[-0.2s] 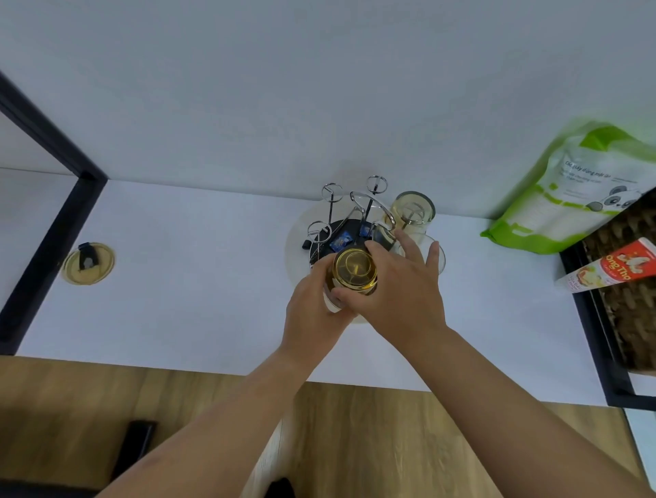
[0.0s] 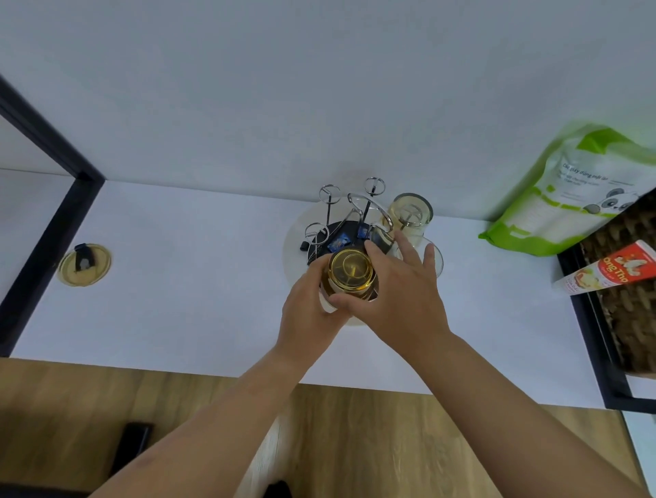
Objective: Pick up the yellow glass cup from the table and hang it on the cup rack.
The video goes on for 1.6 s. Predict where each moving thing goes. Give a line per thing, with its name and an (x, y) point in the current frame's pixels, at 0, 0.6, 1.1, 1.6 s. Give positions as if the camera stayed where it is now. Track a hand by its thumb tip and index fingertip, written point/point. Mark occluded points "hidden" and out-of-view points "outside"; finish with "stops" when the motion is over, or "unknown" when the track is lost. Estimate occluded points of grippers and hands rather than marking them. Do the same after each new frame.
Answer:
yellow glass cup: (351, 273) (318, 251) stops
metal cup rack with round tray: (345, 243) (357, 249) stops
clear glass mug: (423, 257) (371, 285) (356, 282) (356, 282)
pale green-tinted glass cup: (409, 215) (410, 248) (404, 253) (404, 253)
left hand: (362, 299)/(343, 260) (328, 286)/(310, 234) (322, 271)/(298, 229) (345, 277)/(330, 229)
right hand: (329, 291)/(367, 243) (377, 309)/(400, 257) (350, 310)/(371, 254) (364, 311)/(379, 256)

